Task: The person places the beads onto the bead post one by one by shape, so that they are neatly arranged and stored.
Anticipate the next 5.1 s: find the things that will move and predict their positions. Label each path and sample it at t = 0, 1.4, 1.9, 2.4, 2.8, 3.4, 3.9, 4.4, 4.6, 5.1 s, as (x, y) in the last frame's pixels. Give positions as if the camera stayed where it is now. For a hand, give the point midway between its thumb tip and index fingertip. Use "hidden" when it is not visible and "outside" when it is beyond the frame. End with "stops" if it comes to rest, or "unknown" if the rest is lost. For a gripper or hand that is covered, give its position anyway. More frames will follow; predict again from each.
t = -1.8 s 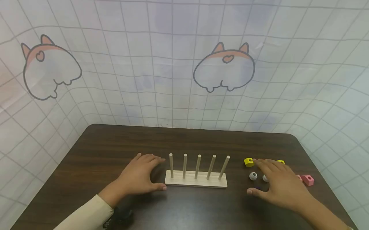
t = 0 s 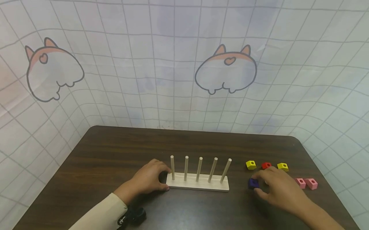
purple square bead: (253, 183) (241, 157) (232, 156) (224, 155) (215, 155) (207, 155) (201, 155) (194, 155) (192, 155) (186, 154)
right hand: (251, 183) (239, 157) (231, 155) (222, 155) (215, 155) (207, 155) (200, 155) (194, 155) (191, 155) (186, 153)

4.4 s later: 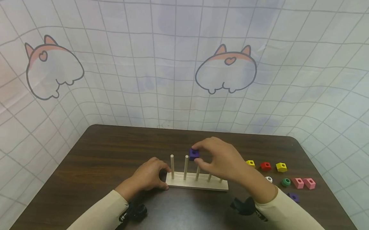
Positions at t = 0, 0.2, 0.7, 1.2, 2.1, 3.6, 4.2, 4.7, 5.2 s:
purple square bead: (194, 154) (192, 154) (186, 153) (180, 153) (172, 154) (173, 170) (173, 174) stops
right hand: (194, 154) (191, 154) (186, 153) (180, 153) (173, 153) (180, 159) (180, 163) (180, 165) (184, 176)

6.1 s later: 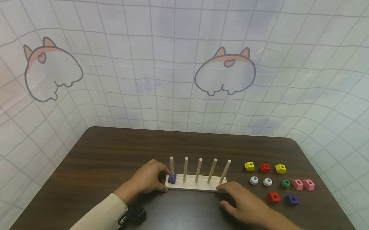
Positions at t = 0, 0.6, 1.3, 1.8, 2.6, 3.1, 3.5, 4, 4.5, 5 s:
red square bead: (274, 197) (274, 197) (274, 197) (270, 198) (252, 190) (244, 183) (242, 175) (242, 165) (240, 154) (232, 153)
right hand: (217, 193) (243, 189) (258, 192) (262, 195) (246, 188) (239, 183) (238, 174) (238, 163) (234, 153) (227, 152)

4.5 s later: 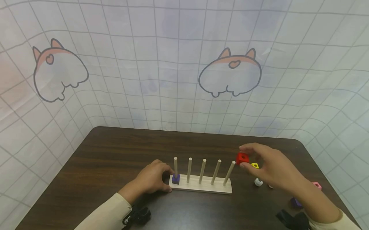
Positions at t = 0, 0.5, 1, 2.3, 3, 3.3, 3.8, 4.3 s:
red square bead: (243, 158) (235, 158) (226, 161) (205, 162) (195, 160) (191, 159) (183, 158) (178, 158)
right hand: (237, 156) (231, 155) (222, 159) (201, 162) (192, 159) (188, 159) (180, 158) (175, 158)

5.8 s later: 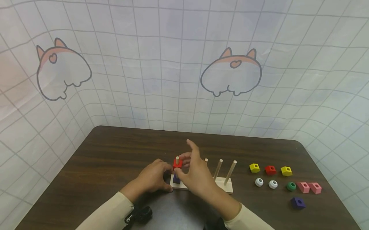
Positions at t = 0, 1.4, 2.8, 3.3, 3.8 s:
red square bead: (178, 164) (177, 175) stops
right hand: (182, 153) (191, 180) (264, 189) (279, 195) (289, 200)

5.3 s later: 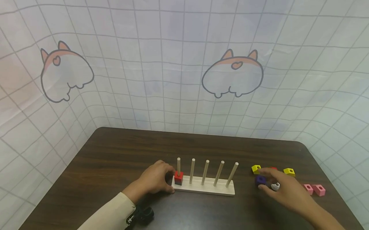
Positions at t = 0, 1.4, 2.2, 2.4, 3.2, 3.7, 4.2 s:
purple square bead: (261, 181) (246, 160) (233, 160) (231, 159) (218, 160) (210, 160) (202, 160)
right hand: (255, 177) (241, 159) (230, 158) (227, 158) (215, 158) (207, 159) (199, 158)

